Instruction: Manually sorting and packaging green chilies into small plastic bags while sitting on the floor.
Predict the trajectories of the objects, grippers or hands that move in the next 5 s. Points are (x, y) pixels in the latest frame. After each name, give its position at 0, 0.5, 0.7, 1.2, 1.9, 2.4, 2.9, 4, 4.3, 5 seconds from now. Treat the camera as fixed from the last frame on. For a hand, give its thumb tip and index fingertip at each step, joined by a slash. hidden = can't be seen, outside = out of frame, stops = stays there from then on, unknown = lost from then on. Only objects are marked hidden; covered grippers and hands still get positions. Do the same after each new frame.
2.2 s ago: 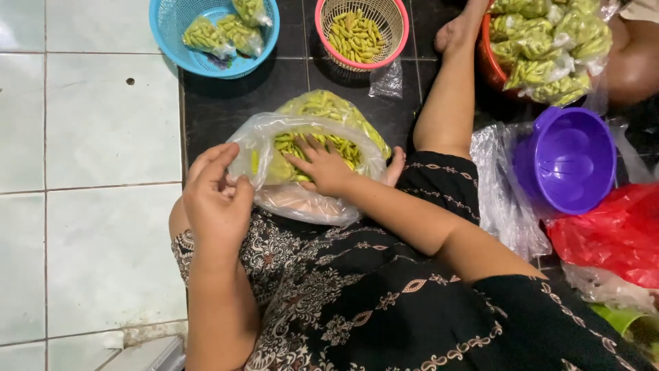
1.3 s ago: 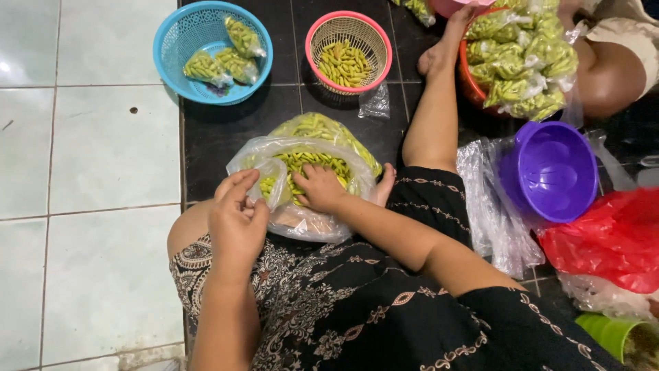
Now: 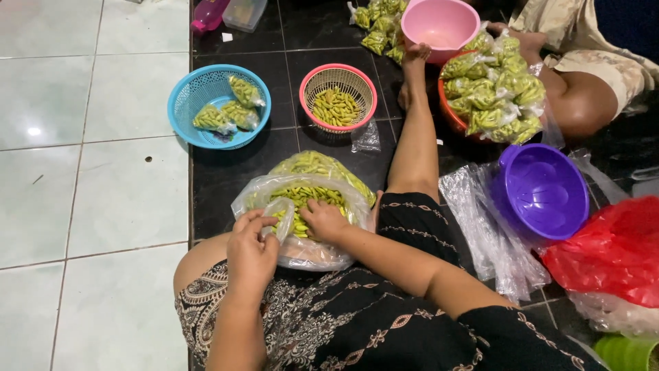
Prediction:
small clear plastic bag with chilies: (278, 218) (276, 225) (279, 227) (290, 218) (304, 211) (304, 211) (305, 210) (269, 206) stops
handful of green chilies: hidden hidden (315, 202) (324, 214) (338, 170) (322, 182) (318, 184) hidden hidden hidden
left hand: (271, 237)/(276, 221) (281, 241)/(268, 223) (287, 243)/(268, 216) (284, 232)/(280, 212) (290, 208)/(294, 196) (291, 205)/(297, 196) (288, 204)/(297, 197) (233, 198)/(246, 189) (235, 201)/(248, 192) (240, 202)/(254, 196)
right hand: (309, 231)/(305, 214) (307, 213)/(310, 205) (312, 204)/(306, 201) (327, 194)/(319, 197) (350, 145)/(333, 141) (328, 160)/(320, 156) (330, 163)/(320, 160) (315, 219)/(308, 198) (318, 230)/(311, 204) (328, 232)/(322, 212)

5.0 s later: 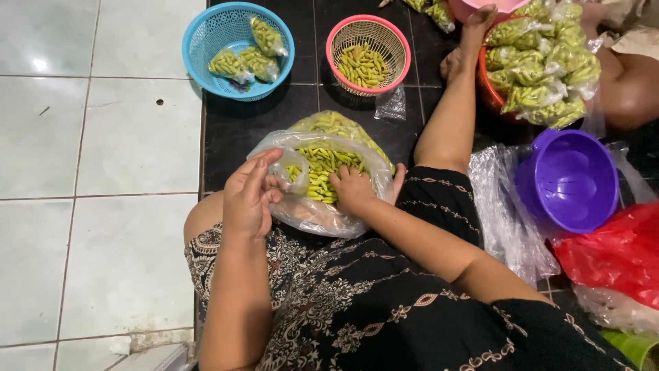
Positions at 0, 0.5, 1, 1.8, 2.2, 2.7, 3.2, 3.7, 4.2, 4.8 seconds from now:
small clear plastic bag with chilies: (291, 172) (291, 181) (309, 181) (328, 179) (332, 180) (329, 177) (333, 171) (327, 172) (336, 180) (334, 177)
small handful of green chilies: hidden hidden (350, 169) (348, 151) (342, 165) hidden hidden hidden hidden hidden
left hand: (262, 160)/(276, 154) (277, 184)/(287, 166) (297, 190)/(309, 168) (325, 183)/(325, 157) (327, 184)/(326, 159) (323, 184)/(324, 156) (316, 180)/(325, 158) (306, 172)/(316, 150) (317, 164)/(314, 133) (351, 205)/(333, 154)
right hand: (342, 199)/(337, 178) (341, 192)/(341, 177) (355, 159)/(346, 151) (344, 145)/(345, 130) (366, 145)/(353, 142) (355, 145)/(354, 132) (350, 144)/(350, 131) (342, 178)/(356, 178) (343, 162)/(330, 166) (330, 169)/(315, 172)

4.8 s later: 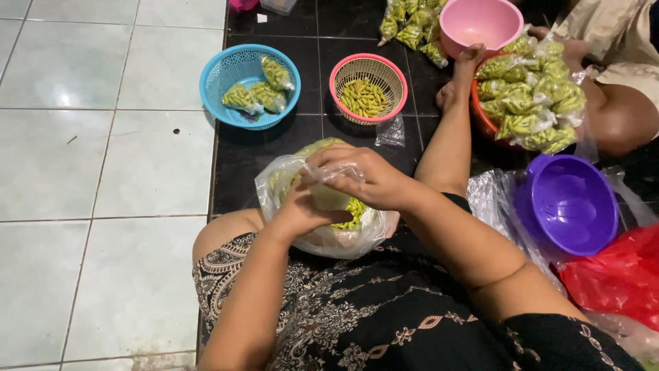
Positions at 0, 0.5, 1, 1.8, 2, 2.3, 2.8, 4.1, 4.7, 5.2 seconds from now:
small clear plastic bag with chilies: (331, 193) (340, 214) (333, 230) (308, 195) (317, 204) (376, 188) (321, 162) (349, 247) (349, 230) (335, 202)
left hand: (348, 221)/(332, 174) (347, 217)/(361, 225) (349, 225)/(350, 220) (322, 192)/(316, 189) (342, 198)/(335, 198) (371, 130)/(368, 135) (312, 141)/(311, 141) (363, 244)/(365, 231) (355, 220)/(357, 211) (347, 202)/(349, 200)
right hand: (325, 180)/(312, 185) (376, 145)/(366, 137) (357, 174)/(361, 180) (383, 173)/(398, 169) (412, 144)/(416, 140) (362, 118)/(388, 89) (328, 152)/(328, 166) (362, 230)/(350, 207) (365, 220)/(367, 213) (354, 204)/(351, 209)

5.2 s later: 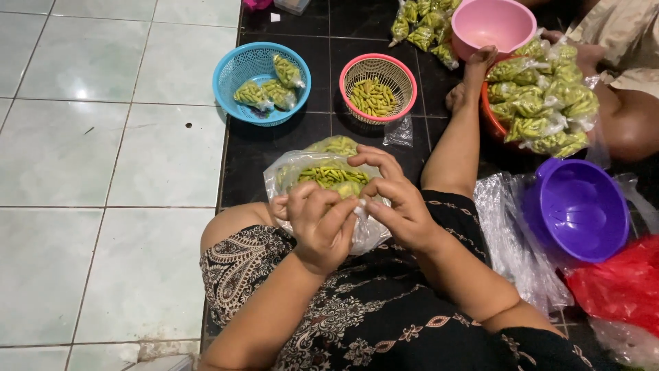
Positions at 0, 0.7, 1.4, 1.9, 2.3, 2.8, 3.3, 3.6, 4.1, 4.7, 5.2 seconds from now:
large clear plastic bag of green chilies: (327, 190) (327, 190) (327, 190) (327, 190) (330, 190) (337, 191) (339, 177) (336, 186) (331, 186) (341, 184) (335, 176)
small clear plastic bag with chilies: (349, 201) (348, 206) (331, 189) (269, 95) (256, 98) stops
left hand: (360, 202)/(363, 200) (366, 213)/(355, 191) (330, 185)/(321, 173) (296, 189)/(284, 179) (296, 202)/(278, 204) (285, 195)/(282, 198) (286, 189)/(285, 193) (285, 190)/(284, 195) (287, 197)/(284, 199) (316, 186)/(303, 163) (270, 166)/(275, 151)
right hand: (367, 205)/(364, 209) (353, 201)/(357, 202) (331, 166)/(337, 168) (288, 81)/(292, 82) (363, 199)/(382, 166) (406, 177)/(406, 172) (367, 189)/(364, 192) (368, 235)/(369, 235) (352, 167)/(358, 145) (374, 209)/(378, 185) (398, 155)/(402, 148)

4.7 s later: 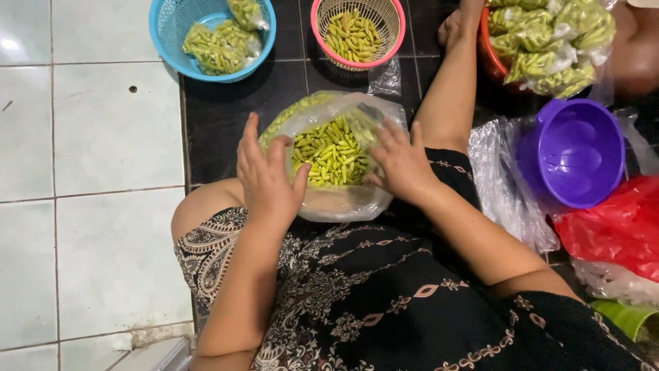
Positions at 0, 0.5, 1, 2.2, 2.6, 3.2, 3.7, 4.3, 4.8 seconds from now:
large clear plastic bag of green chilies: (333, 155) (323, 142) (319, 148) (326, 142) stops
small empty clear plastic bag: hidden hidden hidden (497, 129) (423, 165) (364, 180) (375, 180) (334, 154) (332, 156)
left hand: (306, 165)/(289, 142) (249, 143)/(252, 124) (269, 168)/(269, 144) (314, 173)/(306, 155) (362, 201)/(356, 171) (323, 162)/(316, 164) (326, 177)/(262, 150) (381, 211)/(354, 183) (345, 190)/(339, 184)
right hand: (370, 177)/(372, 151) (391, 112)/(395, 103) (376, 135)/(382, 111) (509, 138)/(507, 136) (448, 166)/(449, 168) (409, 211)/(406, 210) (439, 197)/(433, 189) (366, 159)/(362, 131) (363, 194)/(357, 144)

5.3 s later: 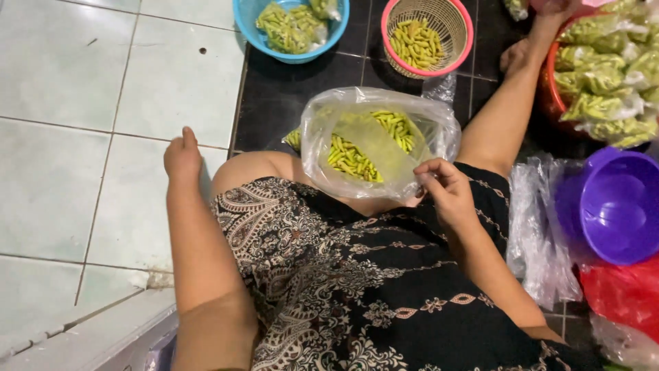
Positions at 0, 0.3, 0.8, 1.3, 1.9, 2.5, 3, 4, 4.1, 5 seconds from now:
small empty clear plastic bag: (386, 155) (385, 151) (388, 148) (392, 147) (395, 147) (395, 148) (396, 144) (386, 162) (374, 159) (363, 146)
left hand: (186, 129)/(196, 147) (255, 149)/(243, 163) (237, 151)/(240, 148) (177, 118)/(195, 104) (264, 150)/(248, 156) (284, 154)/(265, 150) (253, 137)/(237, 123) (371, 175)/(370, 176) (366, 167)/(365, 166) (341, 164)/(353, 165)
right hand: (421, 177)/(418, 171) (413, 174)/(412, 170) (415, 167)/(415, 161) (425, 167)/(424, 161) (429, 169)/(428, 162) (429, 167)/(429, 160) (430, 163)/(427, 158) (402, 175)/(397, 165) (383, 195)/(384, 173) (372, 156)/(378, 122)

